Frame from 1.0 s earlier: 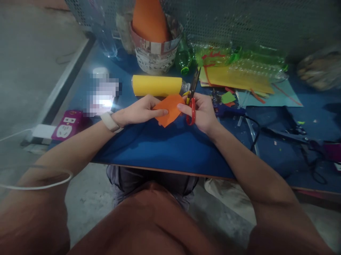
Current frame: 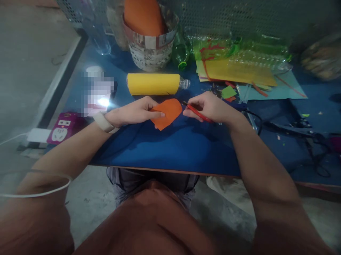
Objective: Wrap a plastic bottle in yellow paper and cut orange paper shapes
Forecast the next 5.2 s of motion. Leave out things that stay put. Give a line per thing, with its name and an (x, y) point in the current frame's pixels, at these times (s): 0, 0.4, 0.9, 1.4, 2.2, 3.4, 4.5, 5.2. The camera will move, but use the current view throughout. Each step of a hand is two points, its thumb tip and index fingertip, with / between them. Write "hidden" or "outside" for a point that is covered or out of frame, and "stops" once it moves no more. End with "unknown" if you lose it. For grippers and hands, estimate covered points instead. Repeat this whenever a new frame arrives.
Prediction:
rounded orange paper piece: (167, 113) (167, 112) (167, 112) (167, 110) hidden (166, 105) hidden (166, 108)
left hand: (166, 119)/(158, 125) (167, 117)/(154, 123) (166, 116)/(154, 122) (165, 115)/(152, 120) unknown

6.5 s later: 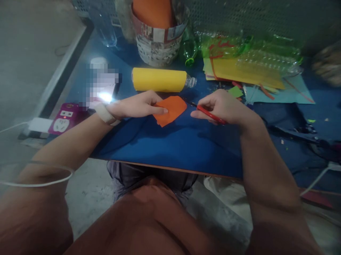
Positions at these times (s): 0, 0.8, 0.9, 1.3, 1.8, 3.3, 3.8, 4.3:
rounded orange paper piece: (170, 110) (171, 111) (171, 111) (170, 111) (171, 109) (194, 79) stops
red and yellow handled scissors: (198, 107) (197, 108) (197, 108) (200, 106) (203, 93) (239, 71) (238, 73) (235, 73)
left hand: (168, 114)/(158, 120) (167, 115)/(161, 121) (167, 114)/(160, 121) (167, 115)/(158, 121) (169, 113)/(157, 119) (149, 99)/(156, 102) (113, 149)/(127, 132) (103, 151)/(109, 137)
right hand: (184, 118)/(212, 117) (184, 118)/(211, 115) (186, 118)/(212, 115) (186, 116)/(214, 115) (183, 106)/(203, 106) (199, 81)/(217, 88) (199, 83)/(214, 90) (198, 87)/(212, 88)

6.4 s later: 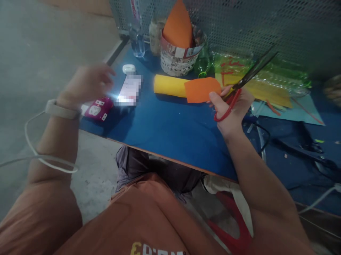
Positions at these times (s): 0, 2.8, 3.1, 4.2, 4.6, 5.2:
rounded orange paper piece: (202, 90) hidden (188, 102) (185, 107) (183, 106) (182, 103)
red and yellow handled scissors: (238, 86) (225, 81) (226, 72) (221, 84) (226, 88) (225, 82)
right hand: (208, 92)/(219, 97) (225, 80)/(228, 79) (196, 85)/(197, 88) (222, 91)/(214, 87) (231, 92)/(230, 87) (204, 92)/(214, 94)

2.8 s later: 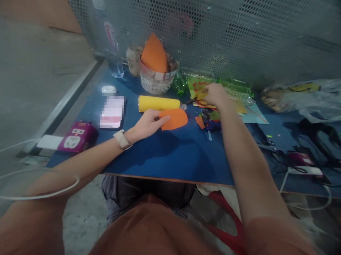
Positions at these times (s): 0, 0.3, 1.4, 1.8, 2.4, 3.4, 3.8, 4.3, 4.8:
rounded orange paper piece: hidden (174, 121) (172, 126) (171, 126) (169, 123) (165, 118) stops
red and yellow handled scissors: (198, 97) (201, 95) (197, 100) (200, 102) (202, 103) (182, 127) stops
right hand: (198, 96)/(200, 96) (179, 106)/(179, 107) (198, 106)/(191, 103) (204, 105)/(203, 101) (187, 112)/(195, 112) (173, 133)/(186, 136) stops

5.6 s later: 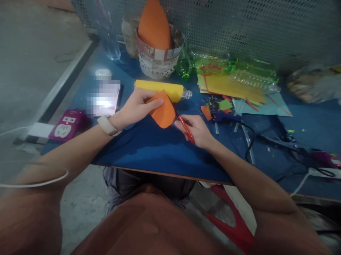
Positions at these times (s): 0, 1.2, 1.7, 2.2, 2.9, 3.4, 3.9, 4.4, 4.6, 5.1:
rounded orange paper piece: (163, 110) (165, 113) (165, 113) (164, 116) stops
red and yellow handled scissors: (180, 118) (180, 119) (180, 118) (180, 120) (179, 118) (180, 119) (179, 117) (192, 105) (214, 89) (214, 82)
left hand: (167, 101)/(152, 110) (167, 105)/(154, 113) (168, 106)/(152, 113) (167, 109)/(151, 115) (167, 108)/(151, 114) (167, 111)/(153, 118) stops
right hand: (170, 121)/(187, 130) (170, 121)/(186, 131) (170, 122)/(185, 131) (170, 122)/(186, 132) (171, 121)/(187, 131) (170, 122)/(187, 131) (171, 120)/(186, 130) (181, 108)/(187, 116) (201, 97)/(204, 94) (226, 90)/(224, 81)

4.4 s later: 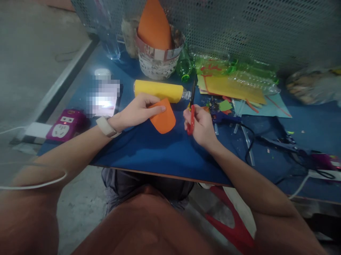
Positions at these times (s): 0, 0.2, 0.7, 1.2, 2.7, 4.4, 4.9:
rounded orange paper piece: (163, 117) (163, 117) (162, 117) (160, 101) hidden (159, 98) (162, 107)
red and yellow handled scissors: (192, 106) (213, 90) (213, 83) (215, 85) stops
left hand: (166, 110)/(152, 116) (167, 111)/(152, 117) (166, 109)/(153, 117) (159, 90)/(155, 98) unknown
right hand: (181, 108)/(187, 117) (200, 98)/(204, 94) (226, 91)/(223, 82) (197, 105)/(195, 101) (237, 98)/(235, 92) (163, 130)/(155, 115) (232, 86)/(251, 62)

